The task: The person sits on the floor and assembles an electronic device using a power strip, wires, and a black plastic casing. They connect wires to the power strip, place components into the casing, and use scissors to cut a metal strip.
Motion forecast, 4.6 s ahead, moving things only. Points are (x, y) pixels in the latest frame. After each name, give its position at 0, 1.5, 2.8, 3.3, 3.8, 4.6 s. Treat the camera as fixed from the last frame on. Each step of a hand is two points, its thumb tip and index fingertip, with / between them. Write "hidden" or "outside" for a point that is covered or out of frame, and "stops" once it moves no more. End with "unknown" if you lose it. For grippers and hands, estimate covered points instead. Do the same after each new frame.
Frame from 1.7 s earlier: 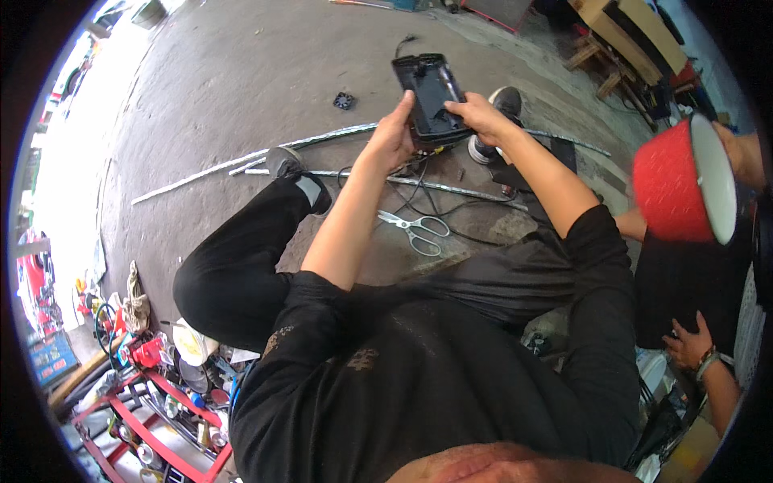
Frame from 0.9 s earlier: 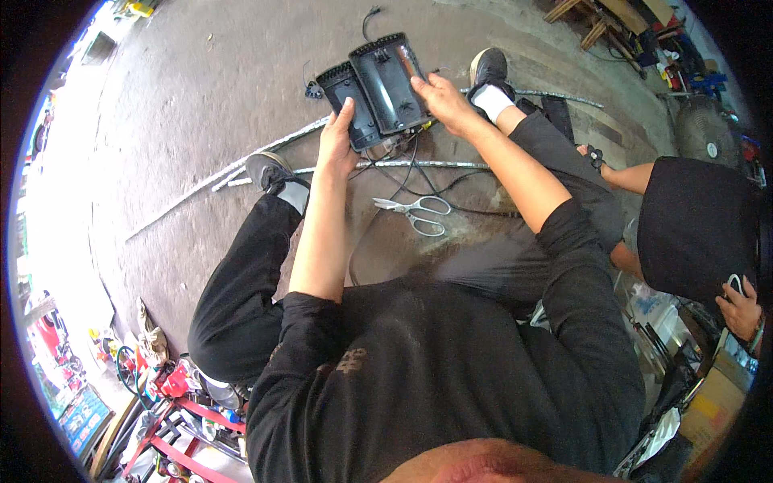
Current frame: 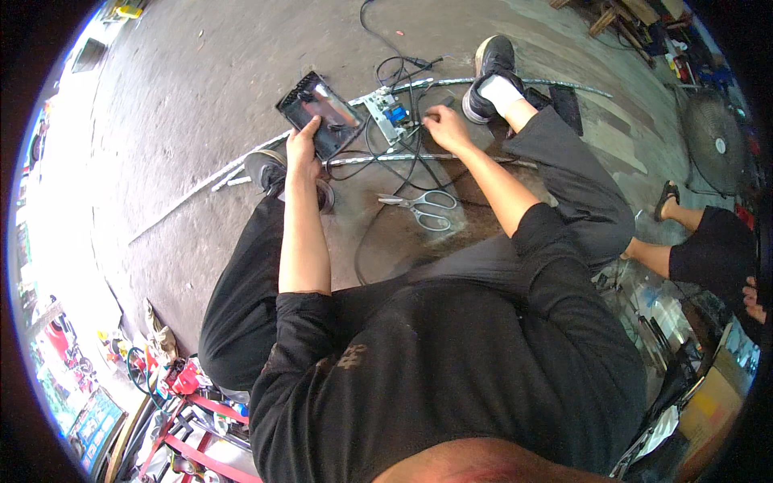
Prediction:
black curved plastic casing half: (324, 115) (346, 171) stops
black curved plastic casing half: (304, 111) (293, 131) stops
circuit board with blue transformer: (390, 116) (396, 85) (337, 103) (325, 112) (328, 110) (336, 108)
yellow and black screwdriver: (441, 106) (441, 106) (441, 106) (418, 128) (445, 125) (446, 146)
left hand: (319, 118)/(317, 115) (356, 84)/(395, 73) (316, 98)/(334, 83) (304, 108)/(323, 92) (311, 104)/(324, 91) (315, 102)/(331, 87)
right hand: (422, 119)/(428, 111) (394, 134)/(423, 65) (444, 156)/(441, 144) (428, 123)/(425, 115) (449, 132)/(457, 135) (448, 158)/(451, 146)

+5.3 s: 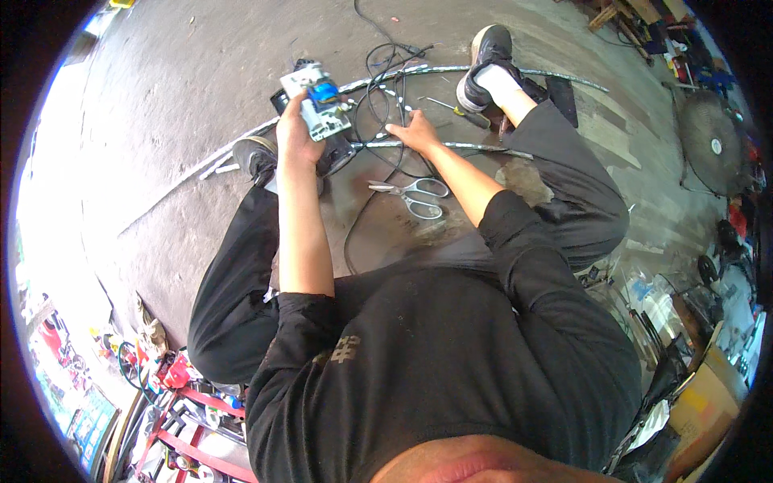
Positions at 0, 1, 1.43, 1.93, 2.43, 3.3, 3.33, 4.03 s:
circuit board with blue transformer: (316, 100) (306, 106) (322, 111) (375, 117) (375, 126) (367, 140) stops
bunch of black power cables: (393, 103) (401, 119) (511, 82) (616, 95) (556, 146) (463, 25) (474, 20) (353, 40)
left hand: (301, 92)/(319, 85) (292, 98)/(313, 88) (312, 99)/(327, 93) (369, 109)/(377, 110) (359, 106)/(335, 108) (376, 26)/(373, 38) (388, 32)/(381, 43) outside
right hand: (387, 127)/(414, 113) (392, 75)/(391, 83) outside unknown

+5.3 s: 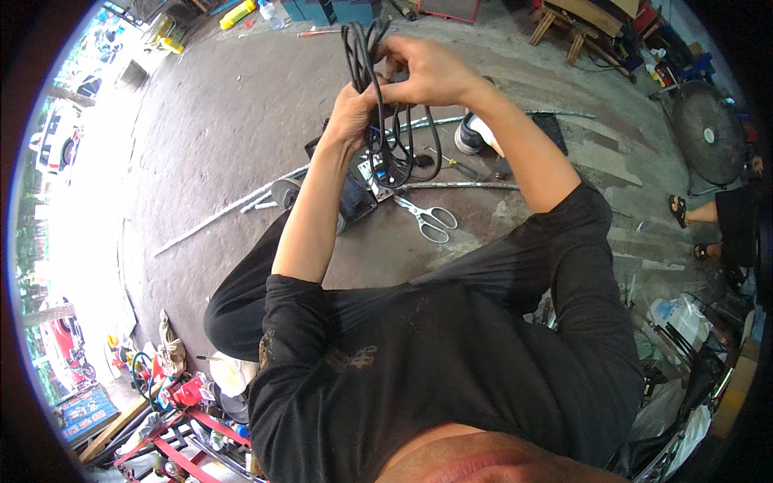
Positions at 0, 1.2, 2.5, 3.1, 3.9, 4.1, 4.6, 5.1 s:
bunch of black power cables: (377, 97) (379, 113) (333, 97) (326, 108) (236, 107) (249, 100) (433, 55) (450, 121)
small black cooling fan: (328, 125) (328, 125) hidden hidden (322, 118) (326, 105) (429, 40) (472, 113)
left hand: (384, 74)/(391, 87) (390, 102)/(388, 93) (305, 60)/(302, 53) (285, 64)/(294, 61) (240, 88)/(235, 91) (249, 83)/(251, 84) (447, 56)/(451, 46) (458, 111)/(462, 111)
right hand: (372, 97)/(376, 59) (389, 77)/(382, 77) (303, 67)/(298, 44) (303, 68)/(292, 59) (324, 132)/(333, 130) (328, 96)/(333, 105) (456, 25)/(448, 35) (540, 183)/(545, 173)

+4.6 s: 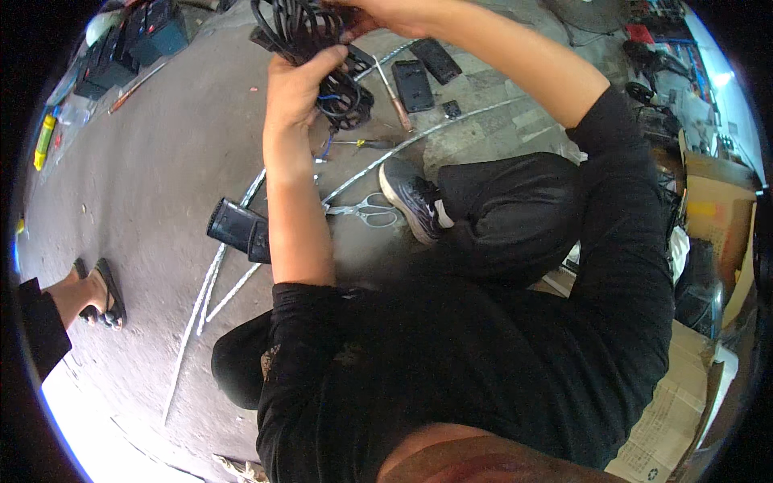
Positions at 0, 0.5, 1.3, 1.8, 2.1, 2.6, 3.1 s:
bunch of black power cables: (316, 54) (355, 116) (381, 106) (336, 143) (322, 148) (310, 165) (306, 163)
small black cooling fan: (358, 58) (382, 115) (371, 131) (365, 141) (353, 143) (342, 161) (329, 139)
small black cooling fan: (452, 110) (457, 111) (408, 104) (365, 147) (353, 150) (344, 168) (332, 148)
black rectangular plastic casing tray: (412, 86) (412, 86) (412, 86) (410, 86) (407, 84) (430, 66) (390, 52)
black rectangular plastic casing lid: (436, 60) (436, 60) (436, 60) (436, 60) (436, 60) (438, 55) (405, 41)
left hand: (340, 49)/(336, 31) (359, 101)/(361, 97) (406, 116)/(395, 102) (352, 132)/(342, 129) (338, 137)/(326, 133) (328, 156)/(314, 148) (297, 145)/(295, 147)
right hand: outside/(316, 15) (450, 115)/(448, 101) (400, 93)/(395, 105) (416, 84)/(424, 82) (423, 85)/(424, 81) (447, 61)/(445, 56) (411, 48)/(402, 49)

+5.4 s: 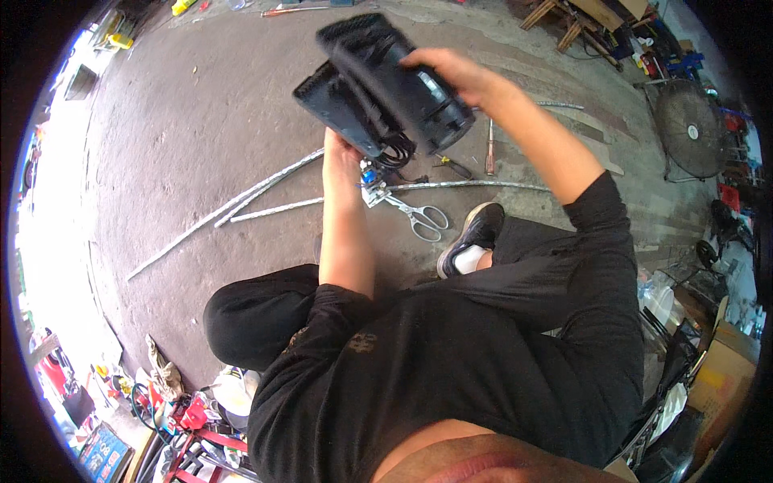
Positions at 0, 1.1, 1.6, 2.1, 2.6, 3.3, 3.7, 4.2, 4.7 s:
black curved plastic casing half: (425, 111) (622, 183) outside hidden outside outside hidden hidden hidden
black curved plastic casing half: (377, 63) (605, 136) (641, 461) outside outside outside hidden hidden hidden
bunch of black power cables: hidden outside hidden hidden hidden hidden (703, 393) (676, 354) (635, 341)
black rectangular plastic casing tray: (338, 106) (689, 62) hidden hidden hidden hidden hidden hidden hidden
black rectangular plastic casing lid: (360, 92) (707, 101) hidden hidden hidden hidden hidden hidden hidden
right hand: (404, 61)/(395, 76) (708, 146)/(678, 124) unknown

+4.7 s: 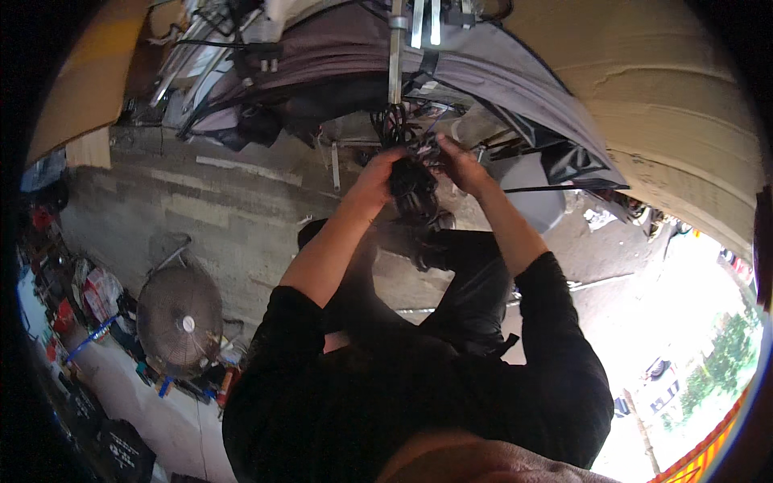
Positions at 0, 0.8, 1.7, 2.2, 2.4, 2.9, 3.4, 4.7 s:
bunch of black power cables: (408, 169) (389, 68) (358, 98) (370, 76) (363, 74) (365, 71) (343, 92) (372, 82)
small black cooling fan: (432, 147) (422, 168) (422, 168) (422, 168) (422, 168) (422, 168) (422, 168) hidden
small black cooling fan: (435, 157) (434, 178) (434, 178) (434, 178) (434, 178) (434, 178) hidden hidden
left hand: (406, 147)/(419, 148) (379, 54)/(376, 48) (363, 102)/(347, 97) (374, 126)/(379, 107) (362, 118)/(369, 105) (360, 106)/(358, 99) (363, 141)/(363, 117) (397, 238)/(398, 234)
right hand: (443, 136)/(427, 139) (410, 99)/(418, 74) (330, 80)/(323, 62) (351, 52)/(350, 42) (377, 84)/(381, 72) (372, 95)/(370, 92) (314, 83)/(309, 64) (396, 169)/(390, 152)

